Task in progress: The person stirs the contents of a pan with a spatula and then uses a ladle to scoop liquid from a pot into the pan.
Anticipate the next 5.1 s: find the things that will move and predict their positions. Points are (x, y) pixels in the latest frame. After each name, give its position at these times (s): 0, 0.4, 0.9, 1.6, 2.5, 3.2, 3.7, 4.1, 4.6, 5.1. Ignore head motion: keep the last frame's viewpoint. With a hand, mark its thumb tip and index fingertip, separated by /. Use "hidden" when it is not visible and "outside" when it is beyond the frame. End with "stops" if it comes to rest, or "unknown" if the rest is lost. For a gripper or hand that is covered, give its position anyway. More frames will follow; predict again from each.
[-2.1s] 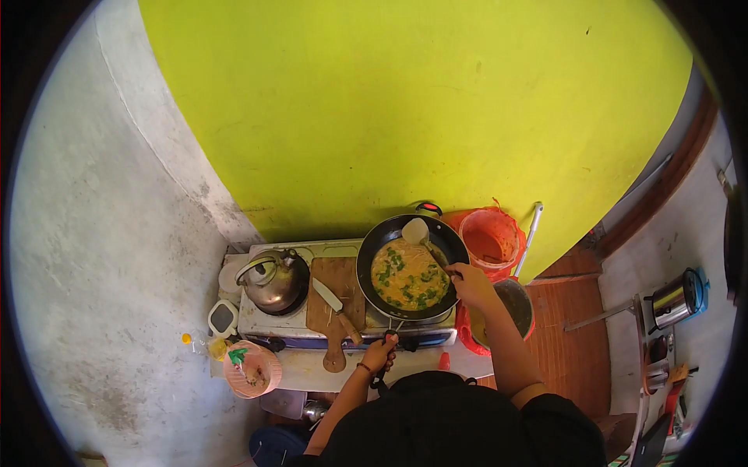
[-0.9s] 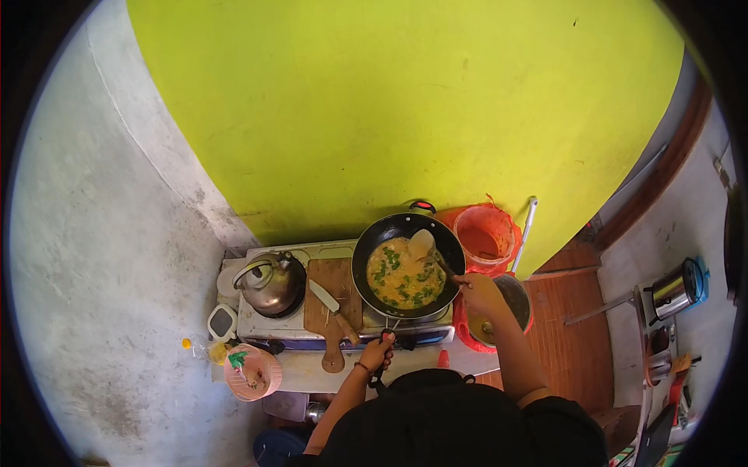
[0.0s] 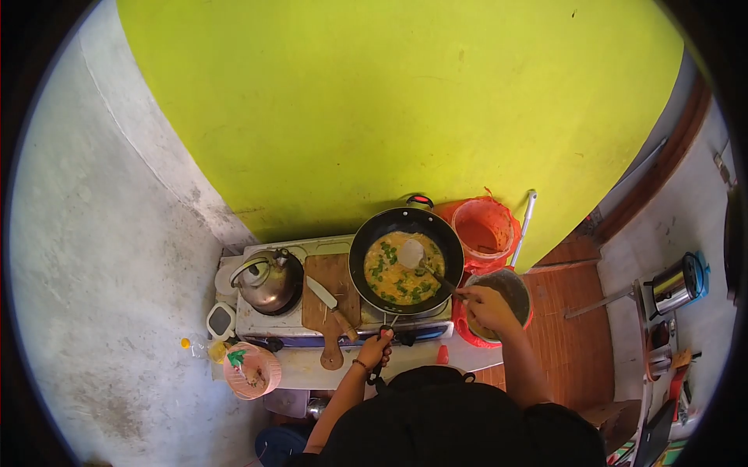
metal spatula with dark handle: (435, 274) (428, 285) (440, 271) (417, 302) (449, 265) (406, 300) (408, 297) (409, 299) (436, 262) (443, 267)
right hand: (469, 303)/(462, 295) (456, 303)/(449, 297) (478, 301)/(470, 292) (447, 323)/(438, 313) (484, 303)/(478, 286) (436, 324)/(430, 314) (436, 322)/(429, 310) (436, 320)/(432, 313) (470, 299)/(464, 282) (467, 294)/(464, 286)

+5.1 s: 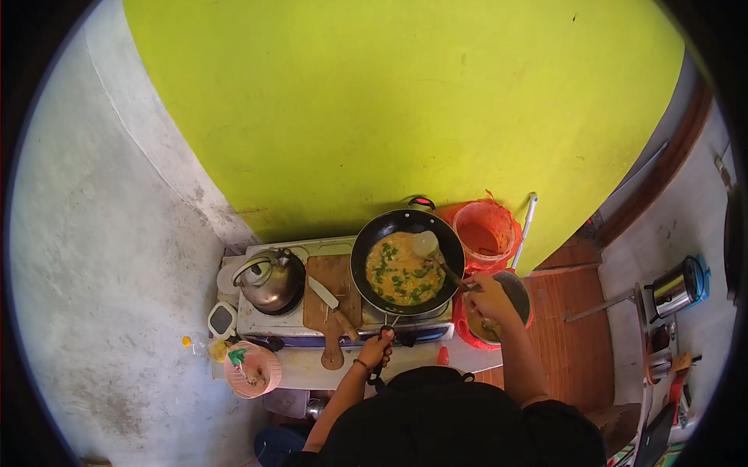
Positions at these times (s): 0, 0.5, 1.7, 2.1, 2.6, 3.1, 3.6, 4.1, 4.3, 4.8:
metal spatula with dark handle: (444, 267) (434, 275) (443, 270) (405, 270) (405, 271) (423, 249) (430, 269) (427, 280) (435, 277) (452, 259)
right hand: (468, 295)/(465, 287) (457, 296)/(454, 289) (469, 299)/(465, 289) (429, 290)/(424, 284) (432, 289)/(424, 285) (445, 273)/(440, 261) (456, 294)/(451, 286) (452, 299)/(446, 292) (464, 302)/(457, 292) (479, 295)/(477, 279)

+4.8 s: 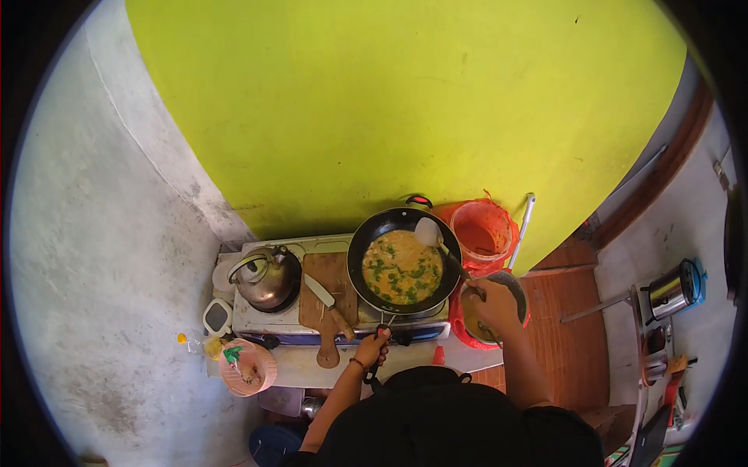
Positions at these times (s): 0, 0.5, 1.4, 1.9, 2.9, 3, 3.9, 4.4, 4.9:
metal spatula with dark handle: (450, 258) (425, 294) (461, 262) (421, 303) (426, 283) (435, 271) (418, 279) (420, 271) (406, 283)
right hand: (477, 294)/(474, 279) (454, 315)/(449, 311) (489, 301)/(487, 285) (456, 324)/(448, 316) (464, 311)/(456, 302) (468, 301)/(462, 290) (445, 300)/(440, 294) (444, 296)/(441, 289) (433, 300)/(430, 297)

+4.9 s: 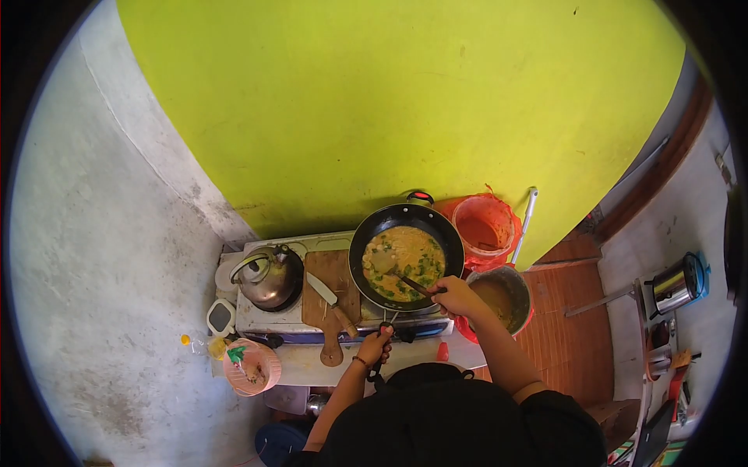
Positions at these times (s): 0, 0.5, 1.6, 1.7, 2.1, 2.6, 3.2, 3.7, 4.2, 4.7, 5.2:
metal spatula with dark handle: (408, 280) (408, 275) (407, 290) (408, 288) (410, 289) (413, 284) (444, 247) (433, 276) (429, 286) (423, 293) (439, 297)
right hand: (435, 297)/(433, 294) (442, 296)/(437, 290) (440, 314)/(436, 307) (440, 312)/(437, 305) (441, 310)/(437, 303) (444, 306)/(440, 299) (473, 285)/(471, 269) (472, 303)/(463, 296) (473, 310)/(465, 304) (466, 318)/(457, 308) (480, 318)/(473, 308)

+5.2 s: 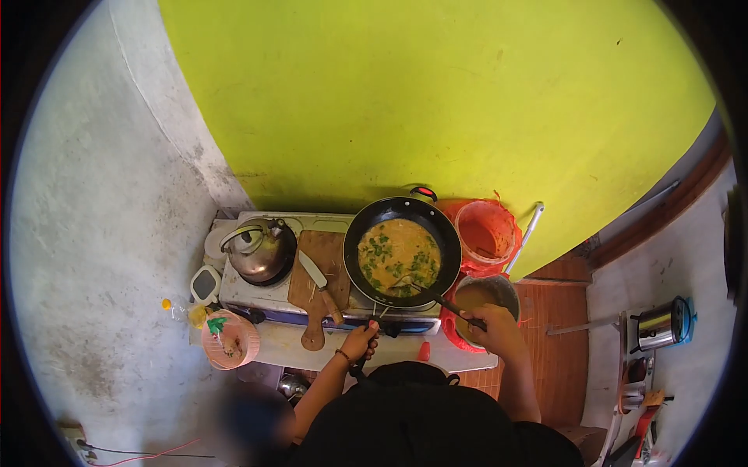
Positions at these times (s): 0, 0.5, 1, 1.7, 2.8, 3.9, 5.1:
metal spatula with dark handle: (435, 298) (426, 288) (452, 241) (421, 232) (401, 263) (414, 269) (456, 284)
right hand: (473, 326)/(467, 315) (463, 317)/(455, 307) (473, 276)/(474, 262) (448, 260)/(444, 249) (433, 299)/(429, 288) (446, 302)/(440, 288) (491, 308)/(484, 297)

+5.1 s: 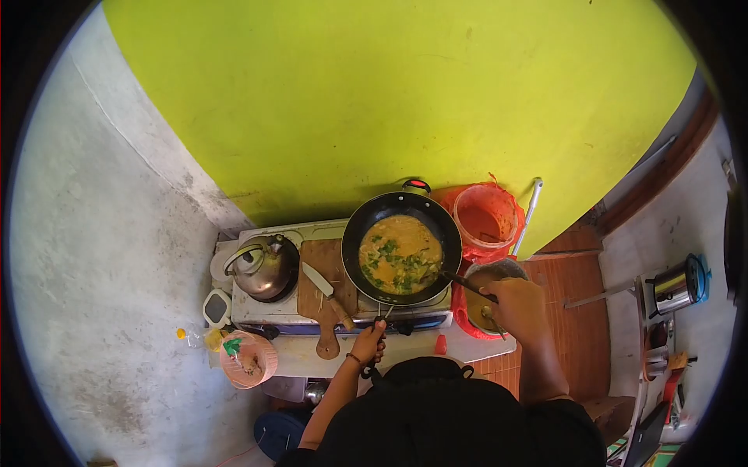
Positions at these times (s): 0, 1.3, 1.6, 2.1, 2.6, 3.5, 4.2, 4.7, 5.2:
metal spatula with dark handle: (457, 279) (451, 296) (435, 293) (418, 270) (411, 269) (408, 285) (405, 253) (403, 258) (401, 262)
right hand: (496, 299)/(488, 289) (491, 313)/(485, 300) (473, 311)/(470, 301) (457, 298)/(452, 286) (443, 295)/(436, 287) (437, 305)/(431, 300) (435, 287)/(431, 274) (428, 283)/(424, 273) (426, 281)/(420, 273)

